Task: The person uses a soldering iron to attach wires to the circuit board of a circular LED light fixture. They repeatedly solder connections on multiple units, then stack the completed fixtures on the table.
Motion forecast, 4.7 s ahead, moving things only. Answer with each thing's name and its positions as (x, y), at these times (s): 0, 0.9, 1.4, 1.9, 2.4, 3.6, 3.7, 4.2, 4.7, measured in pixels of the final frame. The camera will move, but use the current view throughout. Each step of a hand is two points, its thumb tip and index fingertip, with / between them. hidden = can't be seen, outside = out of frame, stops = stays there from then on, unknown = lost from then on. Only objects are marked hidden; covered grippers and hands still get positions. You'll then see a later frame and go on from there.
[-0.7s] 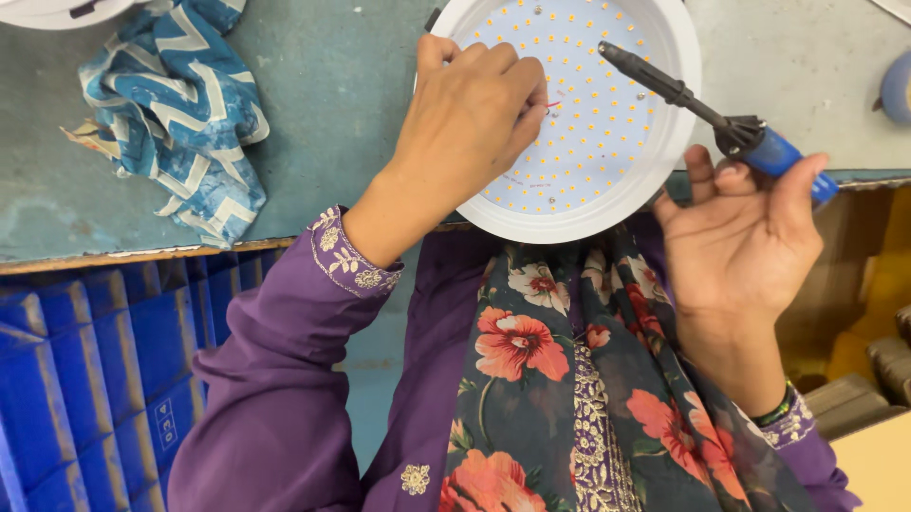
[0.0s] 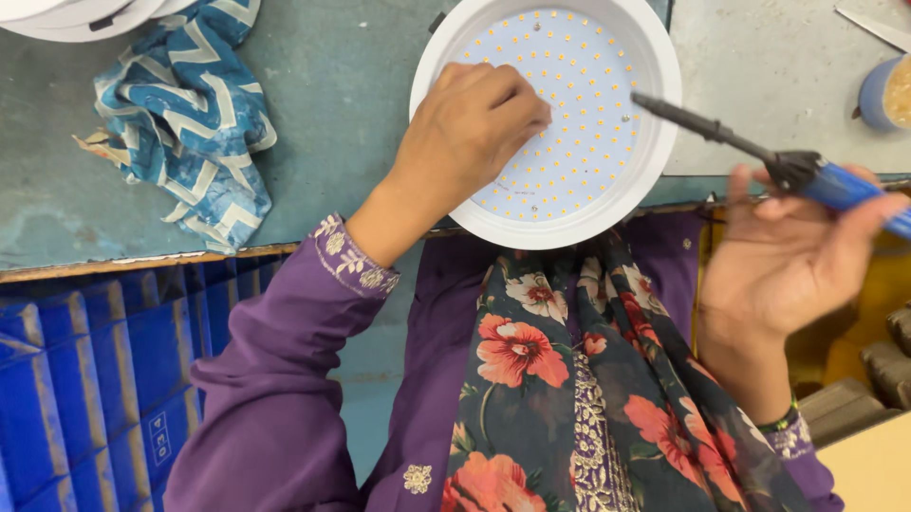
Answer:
blue-handled soldering iron: (786, 168) (732, 203) (698, 191) (684, 188) (679, 185) (784, 197) (832, 193) (890, 182) (865, 174)
round white LED light fixture: (545, 114) (548, 111) (551, 120) (546, 121) (546, 121) (543, 115) (544, 111) (557, 115) (520, 104)
left hand: (536, 128)/(534, 119) (521, 123)/(517, 119) (521, 130)/(520, 124) (521, 126)/(521, 120) (533, 129)/(527, 119) (532, 121)/(524, 117) (541, 142)/(538, 117) (449, 214)/(496, 215) (519, 144)/(529, 120)
right hand: (889, 220)/(824, 200) (847, 264)/(809, 210) (805, 258)/(784, 206) (784, 258)/(779, 197) (781, 251)/(771, 199) (876, 258)/(805, 215) (899, 247)/(820, 221) outside/(873, 246) outside/(852, 244)

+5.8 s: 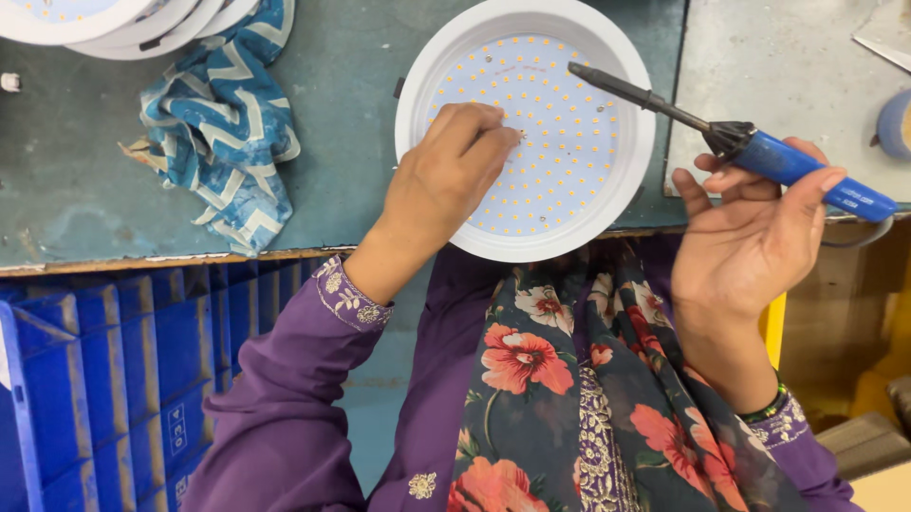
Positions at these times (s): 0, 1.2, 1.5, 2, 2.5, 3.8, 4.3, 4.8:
blue-handled soldering iron: (729, 139) (681, 188) (676, 184) (670, 183) (654, 196) hidden (841, 97) (857, 86)
round white LED light fixture: (524, 131) (530, 136) (530, 135) (529, 135) (526, 132) (42, 317) outside outside
left hand: (504, 153)/(509, 137) (507, 159)/(513, 148) (506, 162)/(514, 147) (503, 160)/(513, 145) (498, 162)/(511, 142) (122, 353)/(95, 326) unknown
right hand: (840, 186)/(777, 158) (796, 232)/(773, 195) (792, 226)/(770, 193) (784, 227)/(765, 191) (760, 247)/(738, 203) (871, 189)/(819, 193) (906, 215)/(847, 220) outside/(857, 223)

